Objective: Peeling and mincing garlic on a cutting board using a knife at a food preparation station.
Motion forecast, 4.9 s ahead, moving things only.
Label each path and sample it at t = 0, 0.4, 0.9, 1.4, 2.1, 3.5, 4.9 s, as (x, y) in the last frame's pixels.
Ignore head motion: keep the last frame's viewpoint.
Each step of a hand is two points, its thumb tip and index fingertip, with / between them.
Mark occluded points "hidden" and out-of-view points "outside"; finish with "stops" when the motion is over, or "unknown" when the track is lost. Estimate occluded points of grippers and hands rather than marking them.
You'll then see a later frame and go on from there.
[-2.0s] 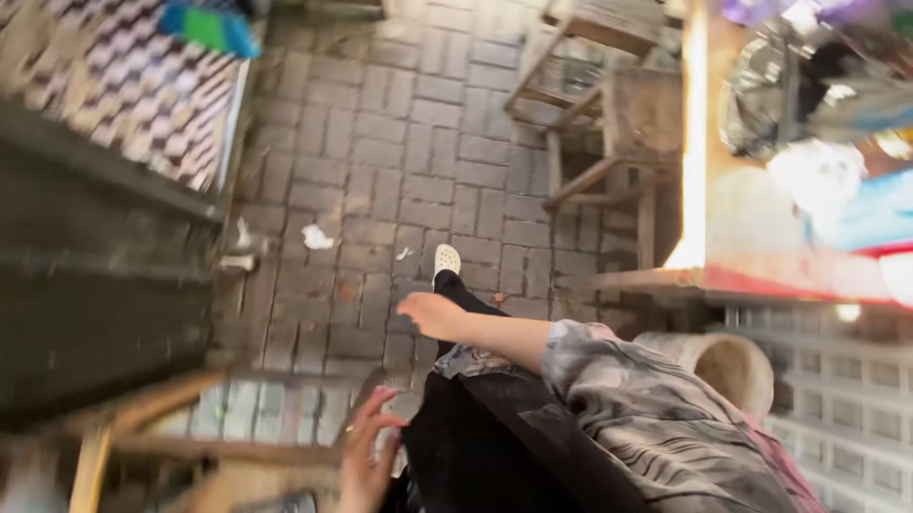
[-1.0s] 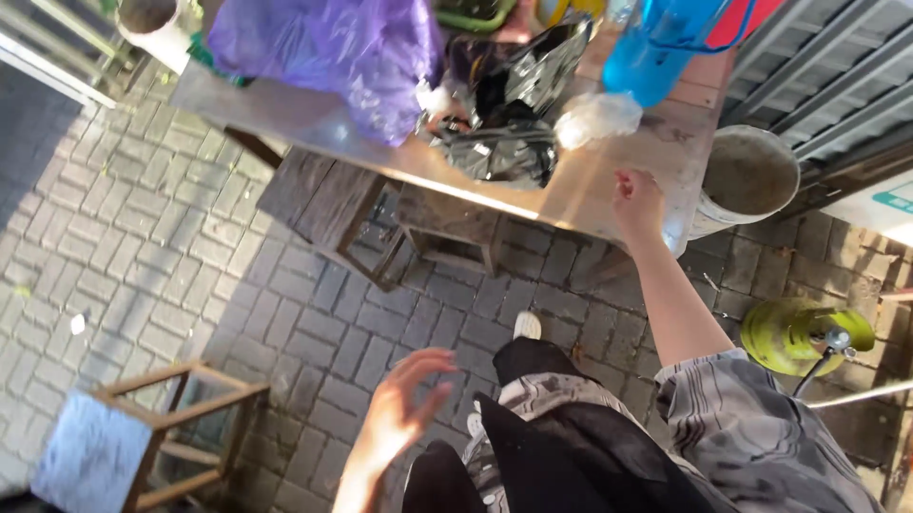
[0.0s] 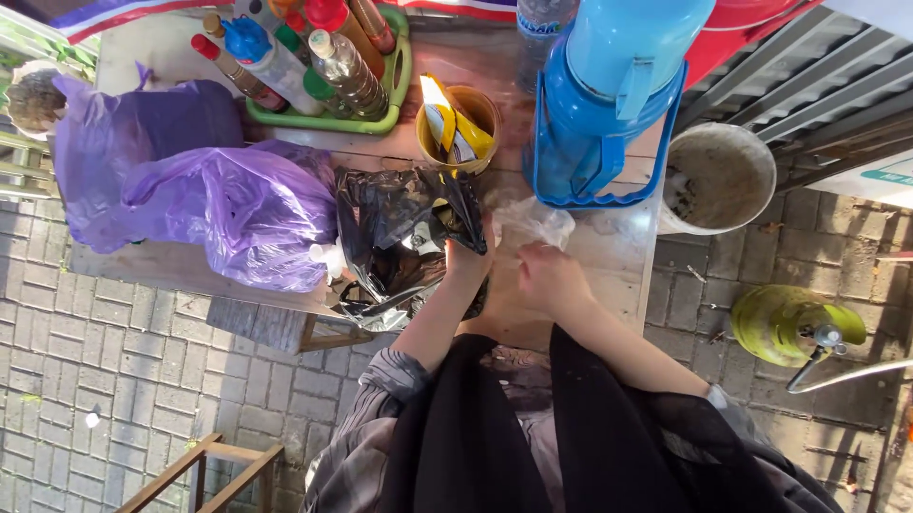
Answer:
small clear plastic bag: (531, 225) (529, 224) (553, 246) (551, 256) (562, 263) (551, 276) (551, 276)
left hand: (490, 223)/(482, 215) (463, 241)/(476, 230) (496, 269)/(496, 258) (495, 262)/(496, 252) (507, 259)/(504, 254) outside outside
right hand: (524, 265)/(529, 262) (504, 221)/(517, 228) (542, 256)/(550, 255) (530, 259)/(538, 262) (544, 267)/(543, 264) outside (818, 498)/(806, 497)

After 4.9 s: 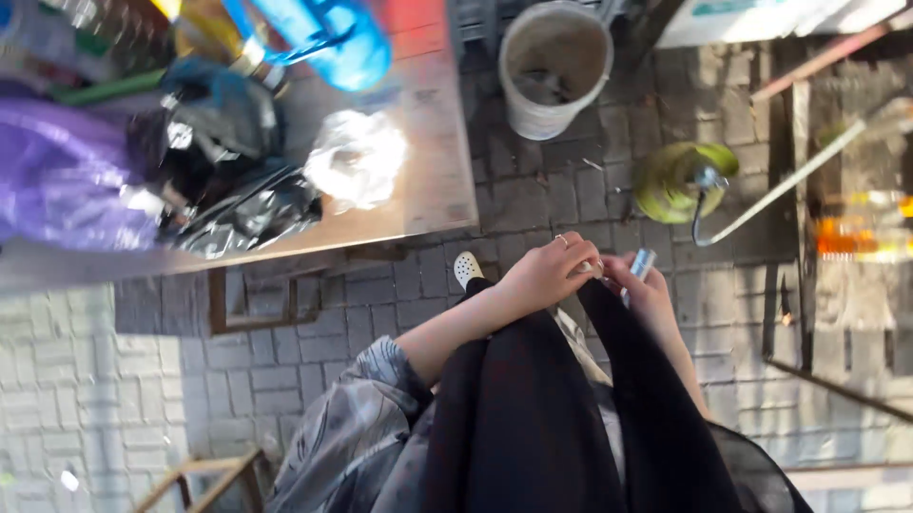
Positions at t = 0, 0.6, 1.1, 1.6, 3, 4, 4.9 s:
garlic clove: (588, 268) hidden hidden (556, 33) outside outside outside
steel kitchen knife: (642, 264) (446, 171) (475, 67) outside outside outside outside
left hand: (592, 272)/(589, 263) (376, 174)/(357, 169) (467, 170)/(467, 147) (562, 29)/(555, 32) outside outside outside
right hand: (616, 269)/(611, 275) (496, 205)/(517, 213) (500, 153)/(523, 162) (604, 42)/(630, 26) outside outside outside

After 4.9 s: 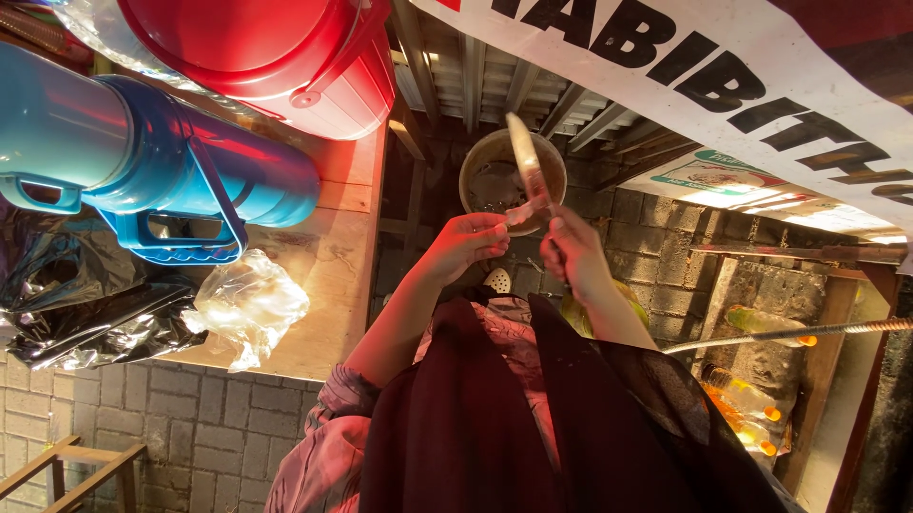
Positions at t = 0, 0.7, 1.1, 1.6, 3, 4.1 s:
garlic clove: (511, 218) (492, 211) (495, 213) (492, 215) outside outside
steel kitchen knife: (532, 178) (534, 168) (527, 174) (534, 187) outside outside
left hand: (505, 228)/(510, 222) (486, 208)/(499, 204) (485, 211)/(500, 199) (485, 213)/(498, 198) outside outside
right hand: (556, 217)/(537, 205) (546, 190)/(554, 178) (539, 215)/(555, 174) (553, 230)/(571, 184) outside outside

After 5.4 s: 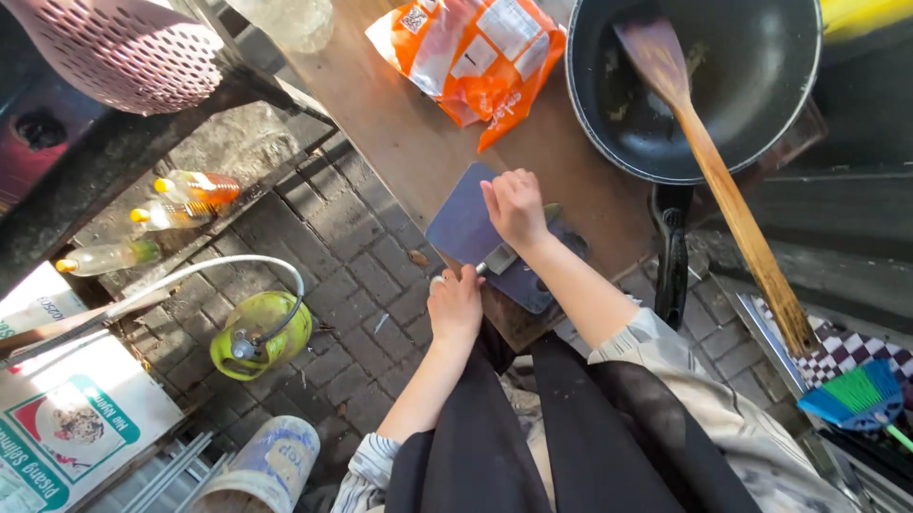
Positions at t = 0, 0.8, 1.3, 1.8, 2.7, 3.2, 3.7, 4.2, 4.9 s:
steel kitchen knife: (502, 256) (542, 246) (546, 253) (542, 253) (535, 257) (524, 254) (516, 247) (534, 245) (530, 239)
purple cutting board: (499, 239) (499, 239) (518, 242) stops
left hand: (486, 281)/(468, 284) (534, 296)/(551, 315) (483, 281)/(475, 224) (482, 277)/(473, 233) (483, 273)/(473, 234) stops
right hand: (485, 188)/(502, 203) (541, 291)/(535, 292) (548, 300)/(559, 301) (541, 290)/(562, 308) (526, 293)/(548, 306) (513, 293)/(533, 304) (504, 288)/(528, 296) (529, 291)/(557, 295) (530, 283)/(558, 290)

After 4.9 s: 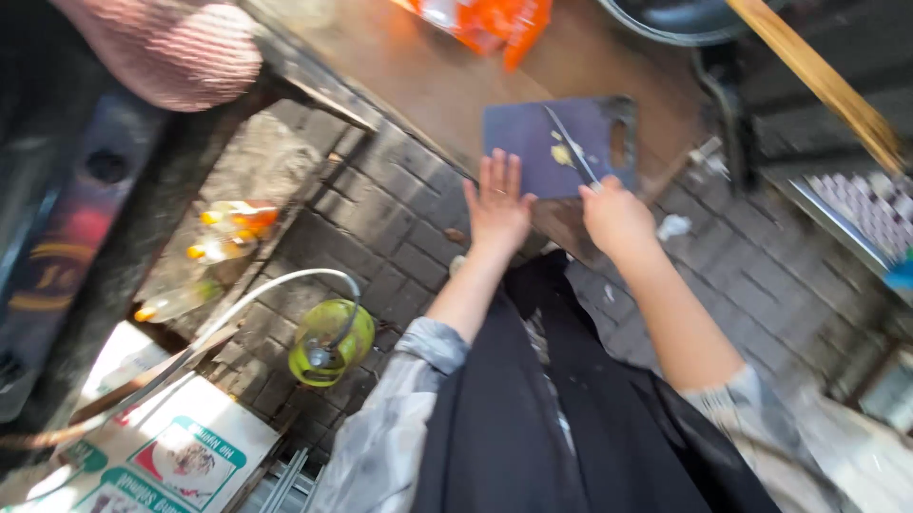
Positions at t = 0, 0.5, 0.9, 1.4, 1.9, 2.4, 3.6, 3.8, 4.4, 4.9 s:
steel kitchen knife: (573, 151) (576, 158) (563, 169) (567, 153) (560, 156) (573, 144) (573, 148) (573, 134) (578, 139) (575, 142)
right hand: (585, 193)/(614, 194) (580, 194)/(603, 201) (566, 205)/(591, 210) (571, 199)/(600, 198) (566, 198)/(591, 203) (585, 177)/(608, 182) (581, 180)/(606, 185) (580, 178)/(604, 180) (591, 177)/(616, 178) (582, 183)/(606, 186)

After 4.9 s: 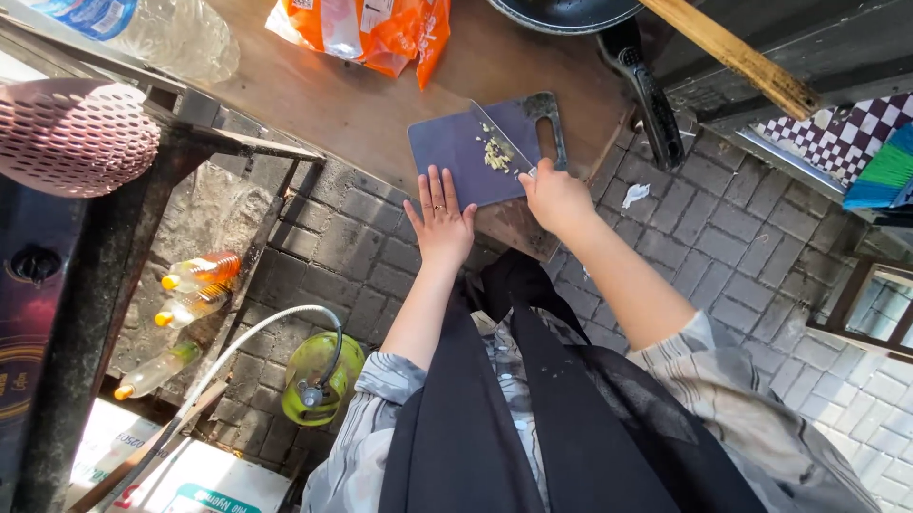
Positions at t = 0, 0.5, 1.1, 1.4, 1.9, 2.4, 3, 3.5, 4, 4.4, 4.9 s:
steel kitchen knife: (506, 141) (504, 148) (498, 147) (490, 161) (519, 176) (503, 134) (502, 180) (550, 148) (538, 179) stops
purple cutting board: (488, 152) (488, 152) (488, 152) (488, 152) (490, 157) (489, 156) (489, 158) (515, 168) stops
left hand: (475, 204)/(445, 173) (476, 202)/(446, 171) (477, 203)/(448, 171) (475, 207)/(433, 176) (435, 220)/(422, 210) (436, 216)/(438, 223) (447, 229)/(451, 232) (496, 250)/(499, 254) (489, 246)/(456, 197) stops
right hand: (522, 179)/(547, 177) (513, 191)/(538, 185) (509, 189)/(533, 187) (497, 195)/(520, 191) (522, 203)/(545, 198) (532, 171)/(551, 156) (527, 215)/(541, 208) (559, 191)/(576, 191) (546, 222)/(566, 229) (534, 222)/(555, 222) (539, 210)/(562, 211)

